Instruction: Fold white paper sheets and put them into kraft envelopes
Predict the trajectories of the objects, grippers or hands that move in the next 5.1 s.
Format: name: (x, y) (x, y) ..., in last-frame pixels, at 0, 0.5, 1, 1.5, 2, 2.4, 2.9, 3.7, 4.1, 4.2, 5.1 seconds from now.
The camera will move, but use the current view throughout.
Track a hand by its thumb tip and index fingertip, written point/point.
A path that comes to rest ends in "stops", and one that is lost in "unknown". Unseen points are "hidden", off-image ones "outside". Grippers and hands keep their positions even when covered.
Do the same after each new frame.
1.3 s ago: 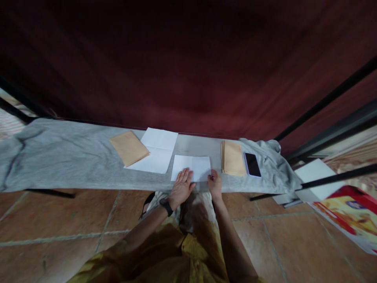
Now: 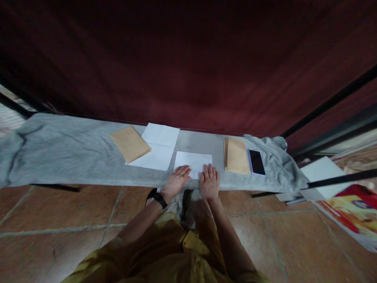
left hand: (189, 179)/(191, 171) (188, 177)/(190, 170) (195, 174)/(196, 166) (193, 168)/(197, 159) (191, 166)/(191, 157) (190, 166)/(187, 156) stops
right hand: (202, 175)/(205, 166) (204, 177)/(208, 168) (201, 168)/(205, 161) (195, 163)/(195, 157) (198, 164)/(199, 157) (202, 166)/(204, 159) (205, 168)/(208, 160) (213, 170)/(217, 162) (199, 168)/(201, 160) (199, 168)/(201, 160) (204, 168)/(208, 160)

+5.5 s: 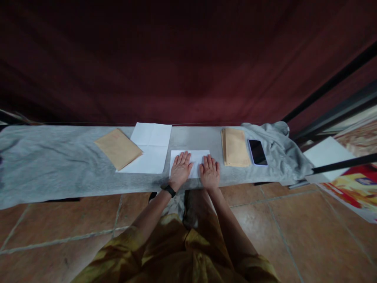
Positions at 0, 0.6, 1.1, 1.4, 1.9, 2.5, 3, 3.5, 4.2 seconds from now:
left hand: (192, 164)/(190, 155) (191, 164)/(190, 154) (190, 163)/(190, 154) (188, 160)/(184, 151) (185, 159)/(180, 150) (185, 158)/(181, 149) (191, 161)/(191, 152) (190, 160)/(191, 152) (185, 159)/(182, 150)
right hand: (202, 166)/(205, 157) (196, 162)/(199, 154) (194, 161)/(195, 153) (197, 160)/(198, 152) (205, 159)/(207, 152) (207, 159)/(208, 152) (201, 158)/(203, 150) (194, 159)/(194, 151) (204, 158)/(206, 151)

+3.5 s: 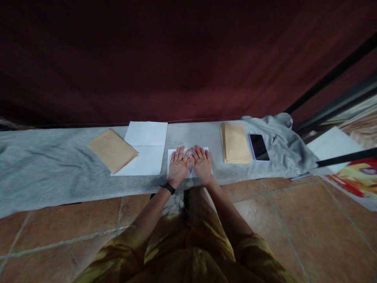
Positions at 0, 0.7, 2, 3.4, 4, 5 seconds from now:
left hand: (188, 159)/(189, 150) (183, 158)/(179, 149) (188, 163)/(189, 152) (181, 165)/(177, 155) (189, 173)/(189, 162) (184, 173)/(182, 162)
right hand: (191, 157)/(192, 149) (203, 156)/(204, 148) (189, 159)/(189, 151) (208, 160)/(211, 152) (193, 170)/(193, 160) (203, 170)/(203, 161)

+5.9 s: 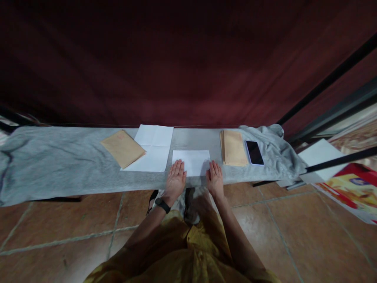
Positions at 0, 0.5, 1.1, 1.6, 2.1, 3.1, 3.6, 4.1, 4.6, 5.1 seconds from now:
left hand: (185, 174)/(184, 163) (192, 179)/(192, 169) (192, 184)/(192, 171) unknown
right hand: (208, 172)/(209, 163) (197, 178)/(196, 168) (206, 178)/(206, 168) (208, 178)/(210, 168) (196, 180)/(196, 170) (198, 180)/(200, 169) (199, 181)/(200, 170) (198, 181)/(199, 170) (195, 182)/(194, 170) (201, 182)/(196, 175)

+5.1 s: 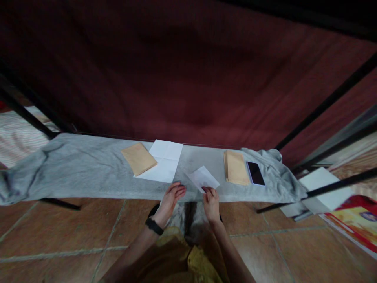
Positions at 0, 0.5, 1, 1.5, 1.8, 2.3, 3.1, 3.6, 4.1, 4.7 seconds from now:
left hand: (178, 187)/(180, 185) (195, 180)/(194, 172) (192, 180)/(190, 183) (192, 181)/(192, 175) (200, 184)/(203, 176) (196, 181)/(193, 172) (203, 182)/(202, 171) (195, 188)/(197, 179) (190, 187)/(198, 182) (192, 176)/(191, 177)
right hand: (207, 194)/(202, 188) (214, 193)/(213, 194) (215, 187)/(214, 186) (213, 187)/(213, 178) (204, 185)/(205, 177) (210, 185)/(212, 177) (211, 185)/(213, 175) (210, 185)/(212, 176) (210, 187)/(211, 178) (213, 182)/(210, 186)

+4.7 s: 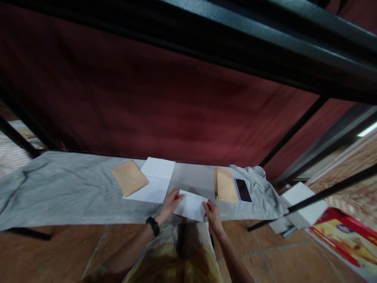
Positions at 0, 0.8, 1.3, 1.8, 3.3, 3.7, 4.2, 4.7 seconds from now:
folded white paper sheet: (191, 205) (188, 199) stops
left hand: (184, 197)/(184, 197) (176, 201)/(180, 193) (192, 201)/(191, 192) (188, 202)/(185, 191) (194, 202)/(196, 193) (186, 201)/(185, 191) stops
right hand: (204, 202)/(201, 206) (199, 198)/(200, 188) (193, 205)/(192, 194) (195, 205)/(198, 194) (196, 209)/(197, 199) (197, 209)/(197, 198) (191, 204)/(192, 193) (197, 209)/(198, 197)

